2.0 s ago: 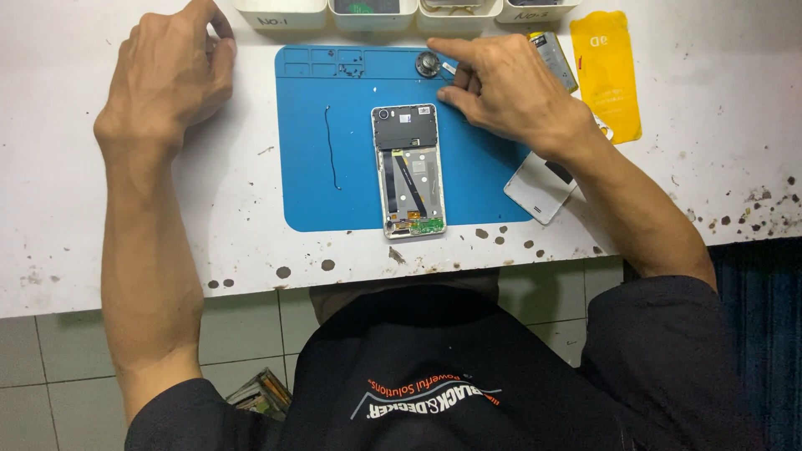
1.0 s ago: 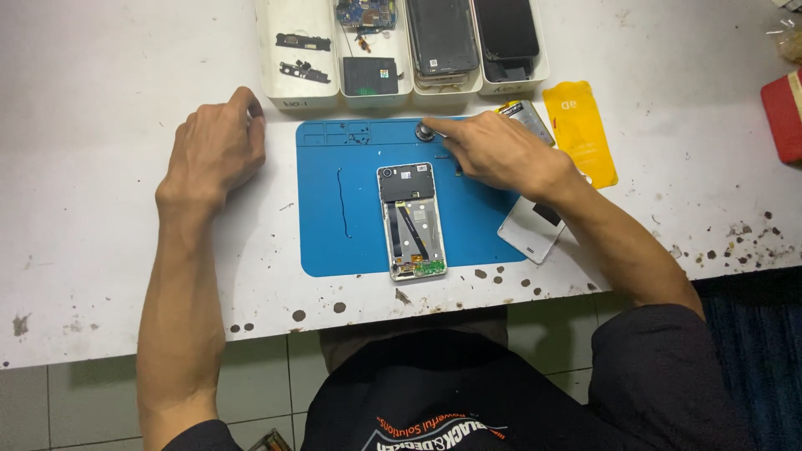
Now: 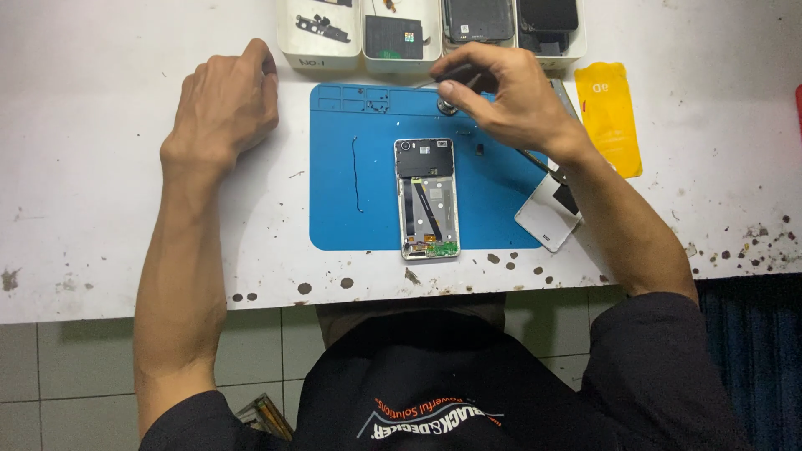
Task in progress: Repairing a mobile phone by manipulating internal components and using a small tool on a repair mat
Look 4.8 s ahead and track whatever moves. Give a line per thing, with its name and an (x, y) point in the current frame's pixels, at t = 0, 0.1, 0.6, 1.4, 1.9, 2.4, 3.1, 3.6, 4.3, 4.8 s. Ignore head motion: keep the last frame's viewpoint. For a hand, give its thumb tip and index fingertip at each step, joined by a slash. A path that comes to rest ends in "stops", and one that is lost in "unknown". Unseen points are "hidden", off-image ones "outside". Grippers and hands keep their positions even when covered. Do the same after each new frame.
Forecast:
small precision screwdriver: (454, 78) (423, 85) (395, 92) (456, 121) (450, 125) stops
left hand: (260, 80)/(256, 76) (257, 82)/(254, 80) (259, 82)/(257, 76) (357, 182)/(407, 158) (346, 177)/(372, 182) (347, 157)/(338, 173) (350, 156)/(359, 163) (354, 155)/(377, 149) (358, 160)/(400, 145) (353, 161)/(395, 147)
right hand: (439, 89)/(432, 74) (412, 96)/(401, 86) (378, 101)/(374, 94) (444, 131)/(439, 122) (436, 133)/(430, 127) stops

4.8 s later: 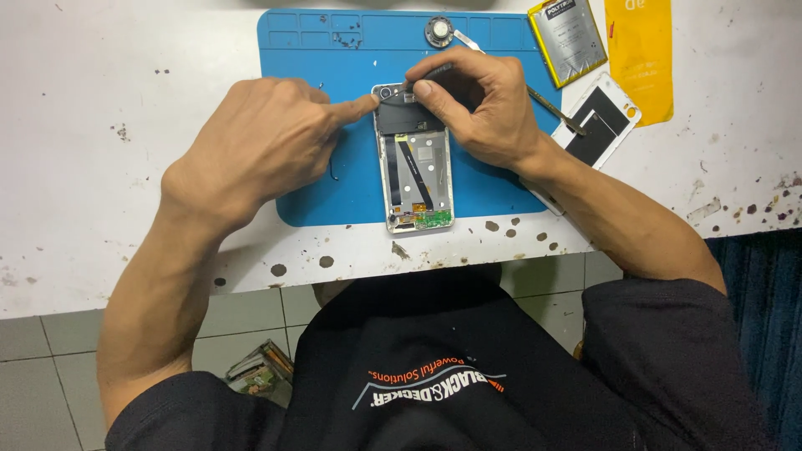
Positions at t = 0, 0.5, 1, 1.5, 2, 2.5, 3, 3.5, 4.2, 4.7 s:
small precision screwdriver: (434, 74) (436, 69) (435, 69) (433, 73) (430, 80) (396, 97) (381, 83) (390, 75) (404, 63) hidden
left hand: (317, 119)/(370, 98) (314, 119)/(383, 87) (316, 119)/(357, 104) (318, 117)/(367, 97) (317, 121)/(376, 100) (378, 131)/(371, 90) (384, 131)/(367, 100) (381, 128)/(377, 94) (379, 132)/(385, 84) (298, 55)/(294, 31)
right hand: (415, 86)/(410, 77) (419, 80)/(415, 77) (416, 82)/(413, 76) (415, 85)/(409, 76) (412, 91)/(407, 81) (384, 100)/(388, 102) (381, 88)/(355, 67) (371, 92)/(359, 76) (370, 73)/(377, 50) (374, 88)/(363, 73)

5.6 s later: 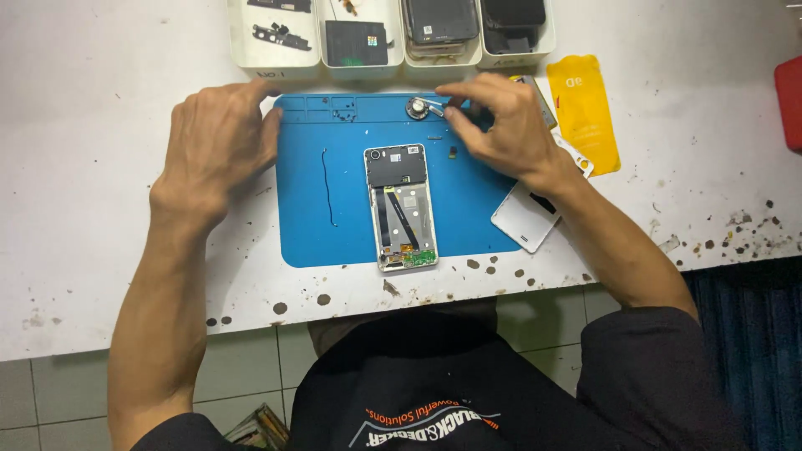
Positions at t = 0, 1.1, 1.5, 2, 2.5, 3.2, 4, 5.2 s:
opened smartphone: (401, 208) (336, 151) (290, 109) (407, 187) (409, 195) (405, 194) (405, 194) (388, 172)
small precision screwdriver: hidden hidden hidden hidden (483, 84) (488, 117) (488, 139) (490, 112)
thin black antenna cable: (327, 188) (327, 188) (327, 188) (327, 188) (327, 188) (327, 188) (327, 188) (349, 202)
left hand: (272, 111)/(277, 92) (314, 113)/(317, 78) (260, 80)/(238, 79) (402, 162)/(391, 126) (388, 178)/(393, 132) (311, 106)/(313, 98) (319, 113)/(322, 101) (374, 150)/(378, 113)
right hand: (447, 112)/(439, 92) (452, 117)/(431, 96) (450, 130)/(421, 105) (514, 69)/(525, 66) (490, 81)/(477, 83) (480, 127)/(470, 122) (467, 147)/(469, 134) (474, 117)/(465, 110)

